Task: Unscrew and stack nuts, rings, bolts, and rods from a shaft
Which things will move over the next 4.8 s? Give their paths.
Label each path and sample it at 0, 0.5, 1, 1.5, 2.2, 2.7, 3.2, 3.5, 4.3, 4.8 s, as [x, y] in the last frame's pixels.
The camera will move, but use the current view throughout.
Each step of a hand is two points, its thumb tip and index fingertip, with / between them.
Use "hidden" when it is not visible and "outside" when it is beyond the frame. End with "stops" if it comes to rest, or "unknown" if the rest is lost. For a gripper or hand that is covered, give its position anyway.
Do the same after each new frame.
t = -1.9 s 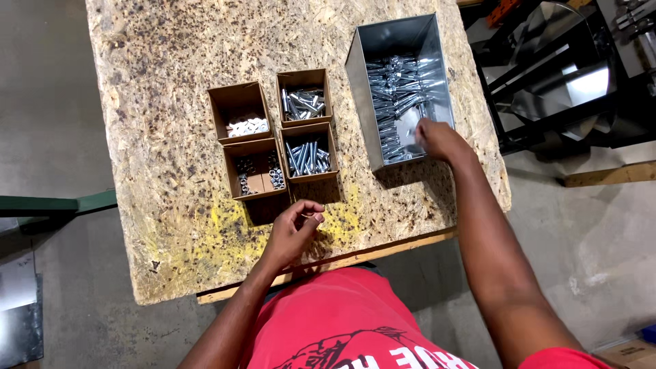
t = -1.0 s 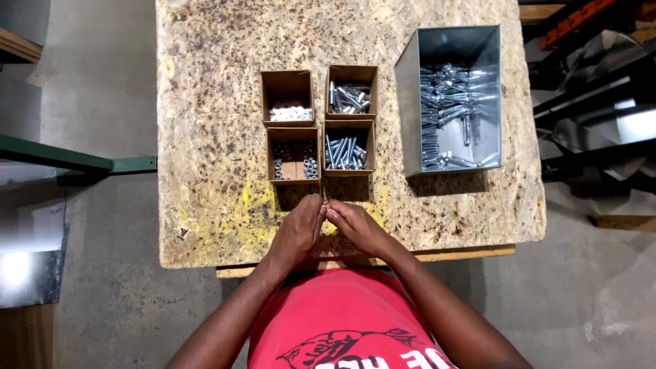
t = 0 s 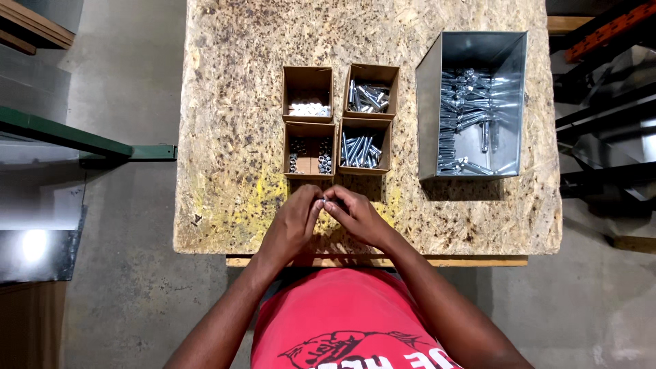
steel bolt: [325, 200] [326, 199] [323, 201] [321, 202] [321, 198] [322, 195] [332, 183] [337, 180] [348, 178] [347, 176]
left hand: [322, 199]/[324, 199] [319, 205]/[323, 189] [314, 201]/[320, 193] [314, 205]/[319, 194] [313, 195]/[322, 193] [318, 192]/[317, 195] [327, 169]/[310, 198] [322, 143]/[300, 162] [340, 179]/[338, 168] [332, 135]/[330, 125]
right hand: [324, 203]/[321, 202] [325, 200]/[320, 198] [321, 206]/[317, 204] [320, 199]/[314, 200] [320, 203]/[315, 201] [323, 199]/[315, 196] [334, 185]/[326, 183] [342, 182]/[334, 178] [338, 180]/[337, 177] [349, 178]/[339, 173]

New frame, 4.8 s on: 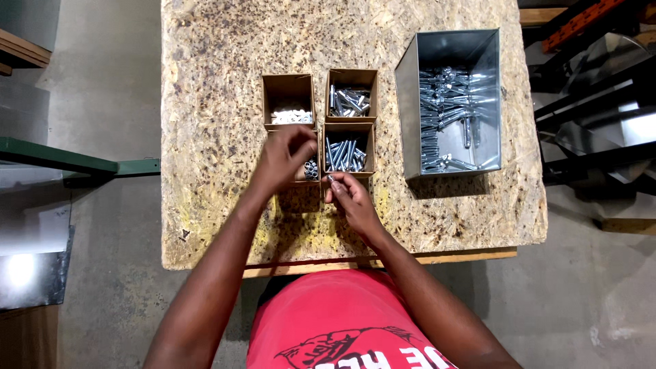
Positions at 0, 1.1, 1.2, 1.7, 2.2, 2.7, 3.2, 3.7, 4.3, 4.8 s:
steel bolt: [332, 181] [359, 185] [359, 185] [352, 140] hidden hidden hidden hidden hidden hidden
steel bolt: hidden hidden hidden hidden hidden hidden [451, 136] [398, 164] [328, 200] [314, 203]
left hand: [314, 143]/[312, 132] [344, 101]/[332, 83] [335, 120]/[329, 107] [311, 184]/[316, 178] [315, 207]/[320, 203] [324, 216]/[329, 213] [335, 217]/[337, 213] [352, 210]/[355, 199] [327, 201]/[330, 211] [310, 196]/[300, 213]
right hand: [334, 183]/[324, 179] [362, 189]/[356, 188] [362, 189]/[354, 184] [355, 148]/[353, 132] [365, 158]/[365, 141] [443, 157]/[442, 153] [447, 138]/[448, 146] [418, 161]/[404, 156] [336, 198]/[330, 197] [319, 200]/[319, 210]

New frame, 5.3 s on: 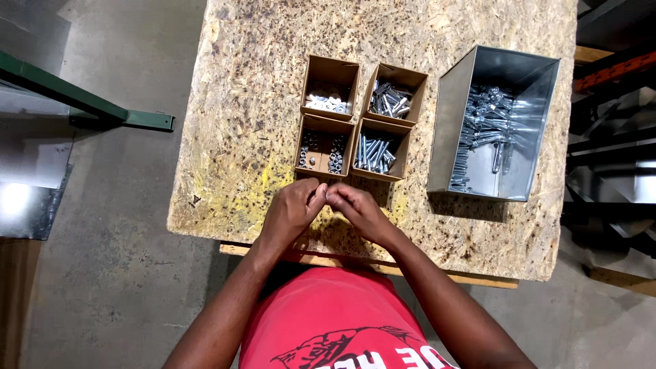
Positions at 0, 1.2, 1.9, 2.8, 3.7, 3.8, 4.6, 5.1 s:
steel bolt: [327, 195] [329, 185] [336, 179] [347, 180] [370, 175] [375, 176] [395, 186] [382, 139]
left hand: [325, 185]/[313, 203] [323, 186]/[326, 174] [336, 173]/[327, 179] [347, 183]/[351, 168] [376, 182]/[378, 171] [378, 173]/[381, 165] [387, 118]/[386, 100] [351, 196]/[357, 184]
right hand: [333, 194]/[321, 202] [333, 181]/[324, 191] [334, 178]/[324, 186] [351, 176]/[337, 169] [381, 171]/[376, 168] [386, 171]/[380, 170] [393, 194]/[392, 180] [377, 152]/[383, 137]

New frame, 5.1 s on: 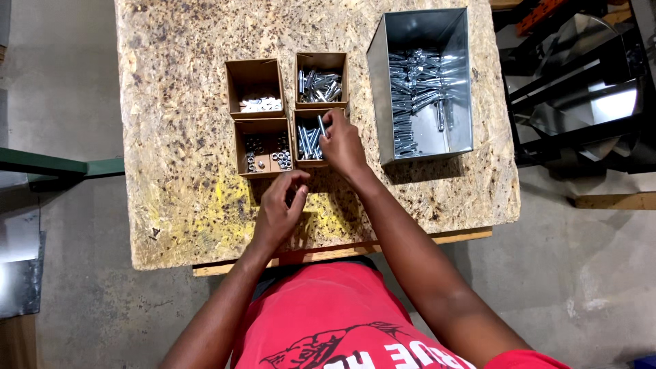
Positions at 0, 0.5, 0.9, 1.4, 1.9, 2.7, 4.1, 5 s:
steel bolt: hidden hidden hidden hidden [407, 146] [355, 184] [305, 201] [299, 199]
small steel nut: hidden hidden hidden hidden hidden [346, 183] [301, 202] [293, 201]
left hand: [302, 188]/[306, 175] [308, 207]/[312, 197] [313, 211]/[318, 202] [316, 213]/[320, 205] [323, 212]/[327, 204] [341, 188]/[346, 174] [294, 191]/[300, 191] [289, 204]/[294, 194]
right hand: [321, 140]/[323, 124] [349, 151]/[343, 135] [433, 132]/[431, 123] [415, 151]/[410, 146] [405, 157]/[409, 153] [370, 182]/[360, 182] [305, 204]/[299, 196] [300, 204]/[295, 195]

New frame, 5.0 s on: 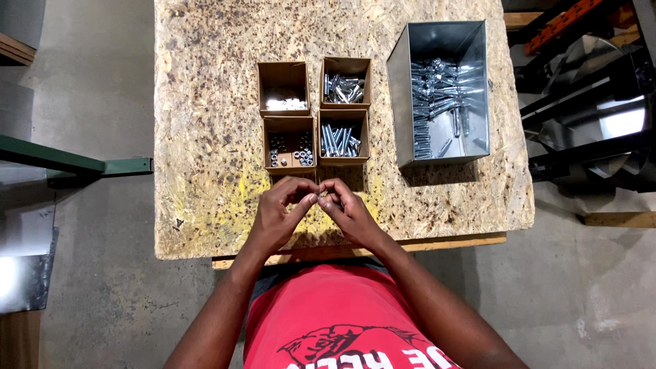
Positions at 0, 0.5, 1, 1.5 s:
steel bolt: [322, 195] [319, 191] [320, 183] [330, 180]
left hand: [313, 198]/[318, 189] [312, 191]/[320, 182] [302, 152]/[304, 167] [336, 185]/[335, 171]
right hand: [322, 200]/[316, 192] [322, 195]/[317, 188] [320, 189]/[315, 181] [328, 176]/[319, 171]

